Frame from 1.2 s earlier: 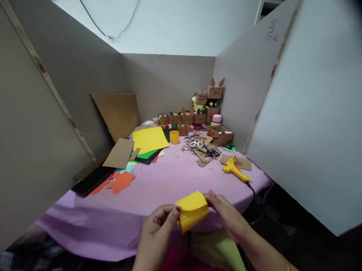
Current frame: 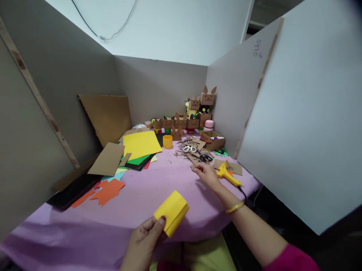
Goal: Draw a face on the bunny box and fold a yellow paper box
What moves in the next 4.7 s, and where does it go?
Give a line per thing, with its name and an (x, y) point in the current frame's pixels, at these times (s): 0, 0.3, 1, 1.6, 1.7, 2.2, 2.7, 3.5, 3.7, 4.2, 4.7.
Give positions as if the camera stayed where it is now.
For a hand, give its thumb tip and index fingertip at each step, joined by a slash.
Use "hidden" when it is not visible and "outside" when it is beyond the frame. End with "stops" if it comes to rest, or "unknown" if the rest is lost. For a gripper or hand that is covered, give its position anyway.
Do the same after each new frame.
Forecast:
narrow brown cardboard strip: (193, 160) (191, 159) (183, 176) (169, 207) (168, 211) (163, 227) (176, 200) (165, 224) (172, 210) (185, 195) (196, 174)
left hand: (170, 217)/(169, 230) (164, 214)/(164, 224) (162, 214)/(163, 223) (163, 215)/(165, 223) (162, 215)/(165, 223) (152, 215)/(162, 213) (156, 220)/(159, 215) (159, 223)/(163, 218) (160, 222)/(163, 217) (159, 223)/(163, 217) (162, 221)/(168, 214)
right hand: (192, 171)/(193, 172) (194, 167)/(196, 164) (196, 169)/(199, 165) (183, 219)/(176, 220) (182, 223)/(174, 225) (180, 239)/(168, 237) (188, 215)/(180, 210) (183, 236)/(172, 230) (187, 226)/(177, 220) (195, 209)/(187, 204) (191, 189)/(189, 197)

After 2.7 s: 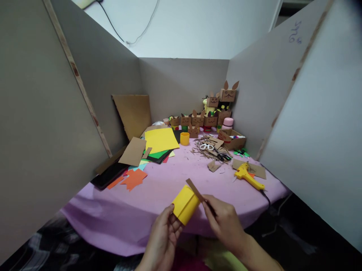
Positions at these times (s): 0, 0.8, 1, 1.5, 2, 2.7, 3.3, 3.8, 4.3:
yellow paper tube: (186, 205) (189, 207) (188, 207) (189, 207) (192, 209) (198, 216) (198, 217) (198, 213) (197, 209)
yellow hot glue gun: (248, 177) (248, 177) (248, 177) (248, 177) (248, 177) (248, 177) (248, 177) (248, 177) (246, 169)
narrow brown cardboard strip: (196, 191) (186, 211) (192, 200) (204, 188) (214, 170) stops
left hand: (175, 206)/(178, 203) (178, 210)/(182, 206) (179, 209)/(182, 205) (178, 210)/(182, 205) (181, 208)/(186, 203) (189, 207)/(183, 201) (189, 207)/(188, 206) unknown
right hand: (206, 207)/(198, 202) (201, 225)/(191, 217) (205, 217)/(195, 210) (213, 203)/(205, 197) (210, 184)/(206, 191) (208, 209)/(202, 214) (206, 213)/(200, 220) (234, 181)/(233, 173) (245, 174)/(248, 168)

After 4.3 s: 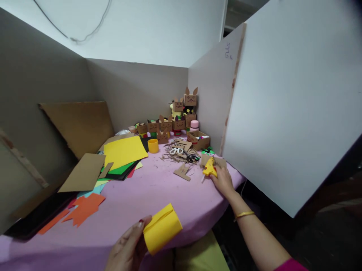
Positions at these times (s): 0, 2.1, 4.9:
yellow paper tube: (162, 228) (161, 236) (162, 229)
left hand: (150, 219)/(152, 217) (148, 228)/(151, 226) (150, 231)/(150, 225)

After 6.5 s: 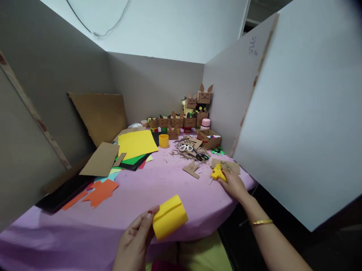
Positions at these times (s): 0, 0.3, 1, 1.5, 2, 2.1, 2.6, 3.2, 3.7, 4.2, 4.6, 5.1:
yellow paper tube: (170, 217) (173, 217) (164, 216) (165, 216) (165, 218) (163, 218) (166, 222) (171, 219) (160, 234) (157, 234) (156, 236) (158, 239)
narrow brown cardboard strip: (191, 172) (191, 172) (175, 203) (157, 225) (156, 227) (162, 219) (175, 203) (178, 197) (174, 203) (155, 229) (162, 219) (172, 209)
left hand: (154, 210)/(157, 206) (160, 212)/(162, 207) (153, 219)/(147, 202) (152, 219)/(147, 204) (153, 221)/(147, 206) (152, 221)/(146, 207) (157, 221)/(150, 214) (156, 223)/(154, 225) (150, 219)/(167, 213) (139, 220)/(163, 209) (138, 220)/(163, 209) (135, 222)/(167, 214)
right hand: (219, 178)/(221, 171) (198, 174)/(199, 171) (184, 219)/(180, 219) (168, 236)/(162, 240) (168, 240)/(161, 243) (172, 233)/(166, 236) (184, 208)/(184, 212) (186, 205)/(186, 206) (180, 215)/(179, 216) (169, 244)/(162, 252) (173, 235)/(166, 240) (180, 227)/(175, 230)

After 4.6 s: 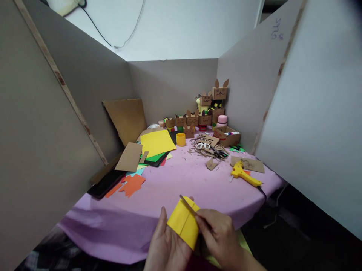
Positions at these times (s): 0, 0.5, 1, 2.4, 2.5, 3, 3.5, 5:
yellow paper tube: (184, 222) (187, 224) (187, 223) (188, 224) (190, 217) (196, 219) (198, 217) (190, 202)
narrow brown cardboard strip: (189, 207) (197, 200) (183, 223) (204, 184) stops
left hand: (167, 207)/(189, 199) (165, 208)/(193, 203) (164, 208)/(192, 203) (192, 217)/(197, 214) (198, 224)/(199, 218) (195, 223)/(200, 222) (186, 215)/(196, 224) (176, 201)/(182, 207)
right hand: (200, 222)/(193, 226) (205, 217)/(200, 219) (203, 225)/(199, 232) (195, 220)/(198, 227) (197, 219)/(200, 227) (199, 218)/(197, 224) (203, 210)/(197, 212) (208, 197)/(207, 203)

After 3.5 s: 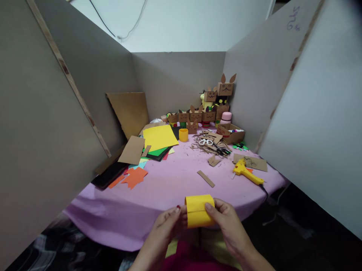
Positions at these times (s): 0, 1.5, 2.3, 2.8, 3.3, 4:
yellow paper tube: (200, 211) (191, 196) (184, 181) (186, 185) (185, 192) (190, 191)
left hand: (187, 208)/(197, 217) (178, 194)/(183, 200) (176, 185)/(180, 185) (182, 189)/(187, 187) (180, 191)/(187, 192) (185, 195)/(192, 193)
right hand: (204, 204)/(198, 205) (210, 192)/(208, 197) (203, 171)/(199, 177) (197, 189)/(194, 193) (197, 206)/(192, 203) (199, 194)/(199, 205)

